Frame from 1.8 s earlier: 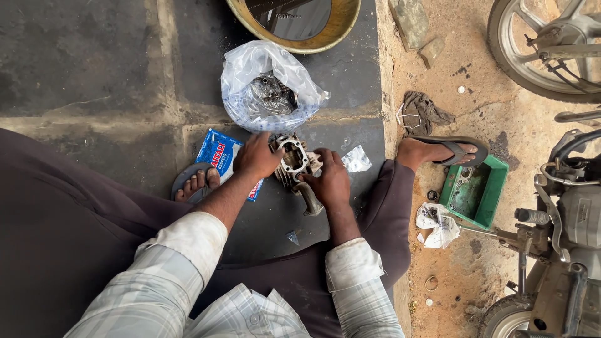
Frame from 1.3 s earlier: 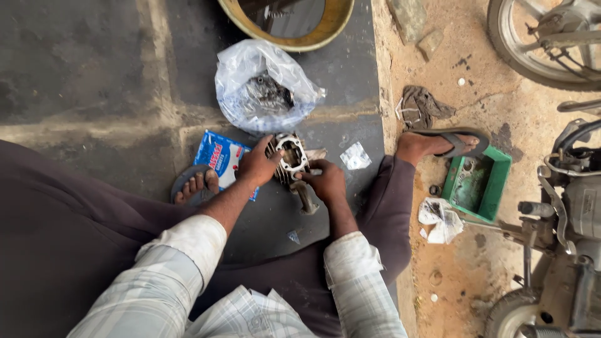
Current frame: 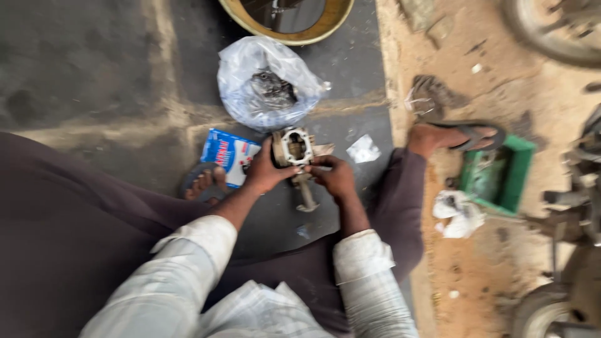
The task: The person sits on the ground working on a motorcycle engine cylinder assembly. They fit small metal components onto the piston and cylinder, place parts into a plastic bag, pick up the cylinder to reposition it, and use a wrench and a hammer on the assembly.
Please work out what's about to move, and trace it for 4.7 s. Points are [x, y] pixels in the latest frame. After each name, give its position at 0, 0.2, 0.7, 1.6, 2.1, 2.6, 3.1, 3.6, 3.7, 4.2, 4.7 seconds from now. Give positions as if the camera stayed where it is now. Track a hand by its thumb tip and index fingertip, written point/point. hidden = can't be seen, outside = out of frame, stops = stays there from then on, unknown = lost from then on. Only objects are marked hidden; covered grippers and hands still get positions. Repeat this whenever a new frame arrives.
finned metal engine cylinder head: [294, 153] [295, 153] [294, 154] [303, 147] [303, 147] [301, 144] [301, 146] [310, 145] [310, 146] [308, 146] [314, 167]
left hand: [297, 169]/[274, 135] [295, 170]/[272, 135] [299, 170]/[270, 133] [301, 166]/[280, 124] [300, 164]/[288, 151] [298, 160]/[286, 155] [301, 162]/[289, 157] [308, 162]/[292, 152] [309, 161]/[295, 149] [308, 162]/[287, 137] [295, 137]/[282, 131]
right hand: [305, 168]/[310, 163] [304, 167]/[311, 162] [303, 166]/[312, 161] [306, 165]/[316, 163] [306, 164]/[314, 163] [306, 161]/[317, 159] [306, 163]/[314, 161] [390, 168]/[397, 166] [411, 185]/[422, 185] [409, 241]/[424, 233] [370, 297]/[379, 294]

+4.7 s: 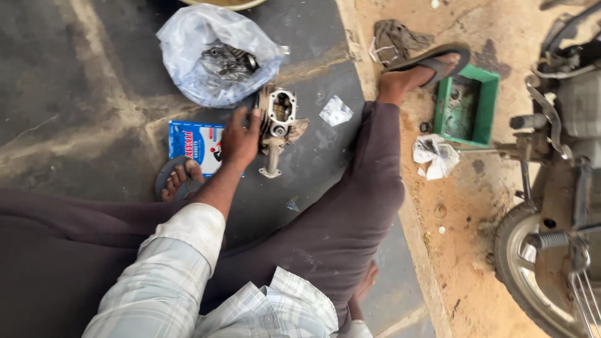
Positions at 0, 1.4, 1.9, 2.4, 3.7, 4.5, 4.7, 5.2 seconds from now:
silver ring wrench: hidden [378, 282] [391, 238] hidden [252, 128] hidden hidden hidden
right hand: [362, 257]/[369, 252] [364, 256]/[361, 247] [377, 240]/[375, 239] [316, 187]/[296, 180] [269, 147]/[272, 157] [235, 157]/[235, 146] [225, 152]/[227, 145] [229, 140]/[237, 140]

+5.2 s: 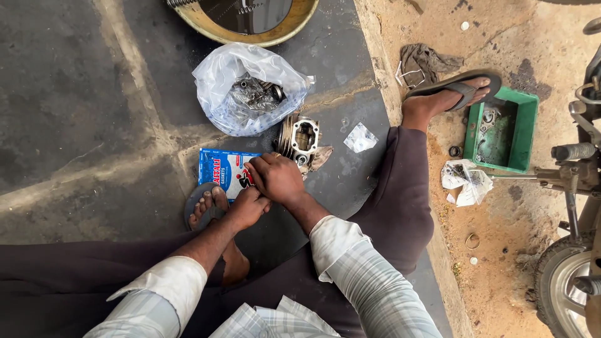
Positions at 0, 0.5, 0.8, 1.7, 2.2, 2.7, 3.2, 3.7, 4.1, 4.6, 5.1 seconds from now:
left hand: [269, 199]/[265, 208] [273, 197]/[272, 208] [274, 197]/[274, 206] [277, 200]/[277, 209] [278, 200]/[277, 210] [278, 201]/[278, 208] [280, 203]/[278, 208] [281, 202]/[280, 209] [282, 202]/[281, 207] [283, 198]/[281, 208] [282, 204]/[281, 210]
right hand: [248, 167]/[255, 166] [250, 164]/[256, 159] [250, 164]/[252, 155] [250, 166]/[249, 150] [240, 173]/[245, 144] [240, 175]/[250, 153] [240, 175]/[250, 152] [242, 174]/[248, 164] [242, 173]/[252, 168] stops

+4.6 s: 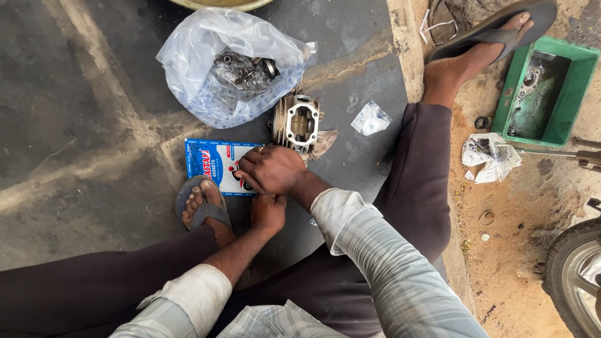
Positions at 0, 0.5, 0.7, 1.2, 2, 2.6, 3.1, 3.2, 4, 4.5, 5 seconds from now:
silver ring wrench: hidden hidden hidden hidden hidden [355, 149] [318, 182] stops
clear plastic bag of engine parts: [233, 68] [233, 68] [233, 68] [233, 68] [233, 68] [233, 68] [233, 68] [233, 68] [241, 83] [240, 89] [236, 91]
left hand: [284, 192]/[281, 202] [283, 197]/[282, 202] [283, 197]/[282, 204] [287, 195]/[283, 196] [280, 205]/[273, 206] [265, 161]/[254, 161] [254, 159]/[244, 162] [258, 144]/[246, 153] [254, 129]/[256, 125] [235, 87]/[243, 76] [254, 126]/[240, 66]
right hand: [238, 178]/[248, 168] [239, 176]/[249, 168] [241, 177]/[249, 169] [241, 183]/[248, 174] [257, 204]/[263, 197] [346, 146]/[344, 152] [336, 141]/[338, 141] [337, 138]/[336, 140] [330, 129]/[330, 129] [331, 128]/[331, 127] [327, 130]/[329, 129]

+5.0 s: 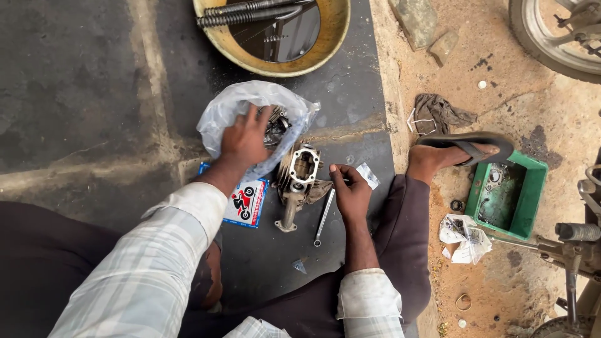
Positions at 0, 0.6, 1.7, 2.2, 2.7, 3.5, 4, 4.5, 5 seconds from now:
clear plastic bag of engine parts: [258, 124] [260, 128] [269, 127] [270, 126] [260, 130] [263, 129] [261, 122] [266, 124] [255, 117]
left hand: [269, 154]/[269, 102] [243, 112]/[220, 83] [264, 92]/[258, 78] [258, 98]/[255, 84] [260, 104]/[253, 95] [276, 129]/[280, 125] [273, 122]/[275, 120] [267, 122]/[268, 118] [284, 118]/[283, 117]
right hand: [333, 167]/[335, 168] [295, 153]/[296, 147] [284, 125]/[288, 123] [270, 138]/[274, 137] [295, 129]/[290, 127] [297, 131]/[299, 127] [284, 129]/[283, 128] [291, 125]/[294, 128] [295, 129]/[300, 129]

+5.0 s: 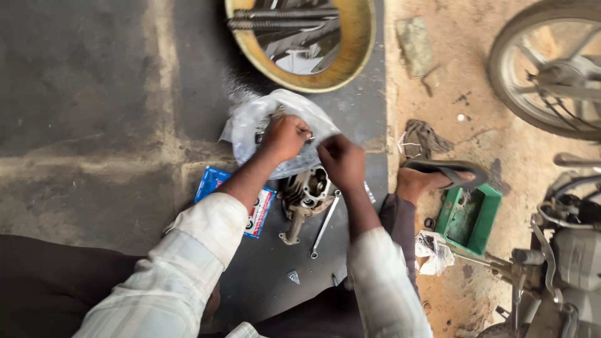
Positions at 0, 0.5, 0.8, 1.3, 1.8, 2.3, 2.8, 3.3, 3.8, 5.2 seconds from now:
small metal valve retainer piece: [309, 139] [329, 194] [316, 187] [334, 199] [331, 201] [332, 202] [339, 198] [335, 203] stops
left hand: [309, 133]/[308, 131] [335, 191]/[335, 185] [325, 196]/[327, 187] [334, 194]/[336, 186] [329, 193]/[331, 185] [329, 193]/[332, 186] [333, 201]/[341, 190] [332, 206]/[338, 195] [329, 207]/[334, 197] [329, 191]/[333, 186]
right hand: [321, 148]/[325, 148] [345, 199]/[344, 192] [350, 207]/[345, 196] [351, 207]/[347, 197] [352, 201]/[349, 193] [344, 204]/[343, 195] [343, 205]/[347, 200] [340, 208]/[344, 203] [336, 206]/[339, 201] [342, 206]/[334, 193]

